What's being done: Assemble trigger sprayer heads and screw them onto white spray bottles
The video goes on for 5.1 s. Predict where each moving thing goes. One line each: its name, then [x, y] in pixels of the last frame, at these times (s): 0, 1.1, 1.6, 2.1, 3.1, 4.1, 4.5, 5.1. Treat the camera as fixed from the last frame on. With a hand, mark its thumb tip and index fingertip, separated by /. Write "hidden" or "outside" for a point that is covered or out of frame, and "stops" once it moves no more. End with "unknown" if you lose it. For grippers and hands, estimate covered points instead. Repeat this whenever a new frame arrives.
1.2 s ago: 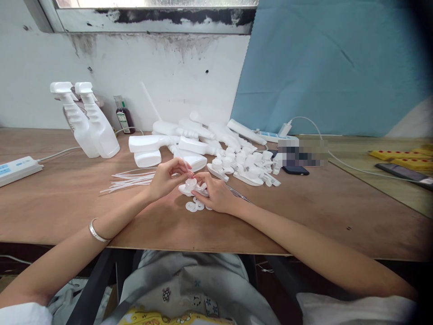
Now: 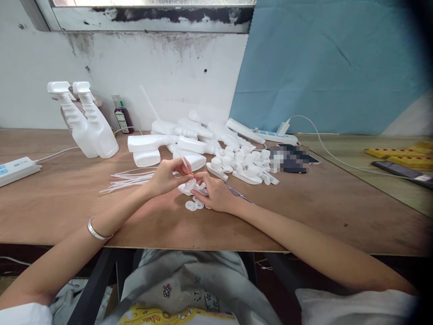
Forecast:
thin white dip tube: [164, 132] [173, 137] [180, 134] [181, 133] [181, 133] [180, 137] [174, 141] [173, 150]
white plastic spray bottle: [150, 143] [150, 143] [149, 142] [149, 142] [145, 144] [130, 129] stops
left hand: [195, 178]/[190, 174] [194, 179]/[190, 177] [136, 143]/[135, 139] [134, 146]/[132, 143] [125, 144]/[125, 146] [113, 145]/[115, 141] [108, 140]/[114, 140] [103, 138]/[110, 138]
right hand: [193, 191]/[193, 179] [192, 191]/[192, 179] [193, 191]/[191, 182] [193, 191]/[191, 183] [193, 192]/[191, 182] [194, 190]/[189, 169] [194, 190]/[186, 170] [194, 191]/[186, 174]

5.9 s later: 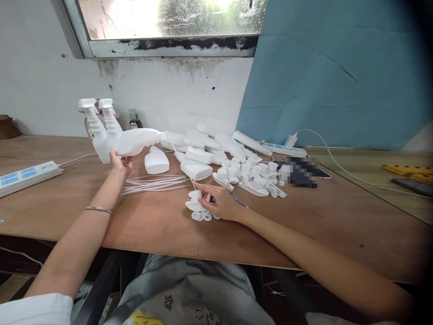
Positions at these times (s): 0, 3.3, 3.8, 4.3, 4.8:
white trigger sprayer head: [195, 202] [199, 201] [201, 200] [217, 180] [222, 175]
thin white dip tube: [181, 162] [190, 188] hidden hidden hidden
right hand: [200, 199]/[192, 183] [195, 207]/[197, 188] [196, 203]/[201, 180] [208, 185]/[224, 166] [213, 179]/[226, 165]

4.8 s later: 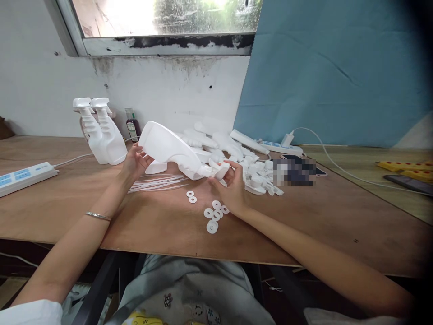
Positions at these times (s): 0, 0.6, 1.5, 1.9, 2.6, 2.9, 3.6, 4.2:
white plastic spray bottle: [168, 148] [171, 149] [169, 156] [170, 157] [172, 156] [172, 158] [174, 166] [174, 165]
left hand: [143, 149]/[141, 143] [147, 149]/[142, 147] [144, 144]/[152, 142] [155, 151]/[156, 145] [156, 154]/[155, 144] [149, 148]/[155, 142] [151, 161]/[159, 149] [161, 162]/[155, 152]
right hand: [211, 177]/[224, 163] [209, 179]/[217, 170] [208, 180]/[215, 171] [206, 183]/[215, 173] stops

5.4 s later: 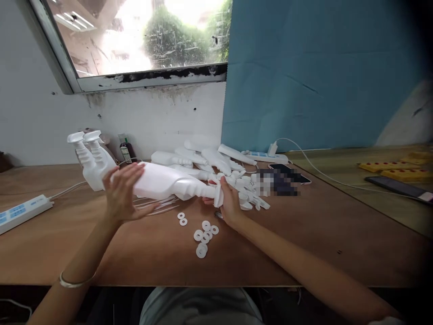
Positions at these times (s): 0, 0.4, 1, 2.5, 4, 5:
white trigger sprayer head: [219, 192] [210, 201] hidden [102, 138] [109, 136] [109, 136]
white plastic spray bottle: [166, 182] [148, 191] hidden [117, 172] [121, 165] [121, 165]
left hand: [161, 199]/[149, 170] [199, 191]/[206, 184] unknown
right hand: [220, 176]/[209, 183] [215, 186]/[204, 190] [205, 195]/[196, 201] [193, 212]/[188, 213] [199, 205]/[195, 210] [198, 208]/[194, 213]

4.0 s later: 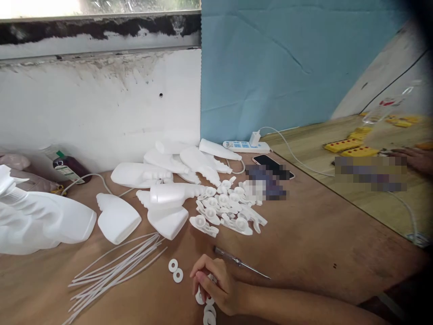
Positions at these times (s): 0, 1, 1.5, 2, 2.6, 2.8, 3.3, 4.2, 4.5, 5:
white trigger sprayer head: [204, 226] [204, 226] [203, 225] [197, 233] [189, 250] [194, 250] [195, 254] [192, 257] [191, 255] [183, 252]
white ring washer: [173, 265] [173, 265] [173, 265] [173, 265] [177, 267] [185, 266] [189, 255] [187, 256] [187, 256] [179, 255]
right hand: [197, 274]/[193, 280] [198, 283]/[193, 288] [204, 239]/[198, 224] [200, 248]/[191, 250] [193, 260]/[185, 250] [193, 262]/[187, 245] [193, 264]/[188, 242] [196, 266]/[187, 263] [194, 269]/[186, 265] [185, 270]/[177, 260]

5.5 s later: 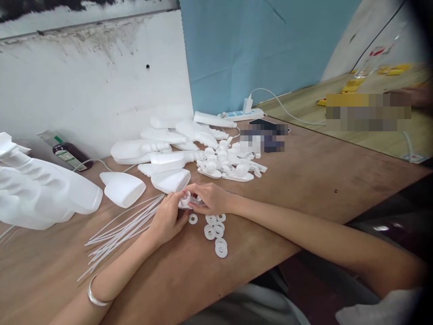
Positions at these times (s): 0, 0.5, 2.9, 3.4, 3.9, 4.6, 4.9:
thin white dip tube: hidden hidden hidden [160, 170] [170, 142] [149, 147] [134, 159]
left hand: [185, 209]/[187, 196] [184, 210]/[188, 196] [190, 218]/[193, 213] [191, 213]/[191, 207] [189, 210]/[188, 203] stops
right hand: [190, 203]/[184, 193] [189, 204]/[183, 193] [155, 210]/[155, 218] [169, 180]/[167, 181] [184, 180]/[179, 172] [185, 186]/[180, 183] [182, 195]/[178, 190]

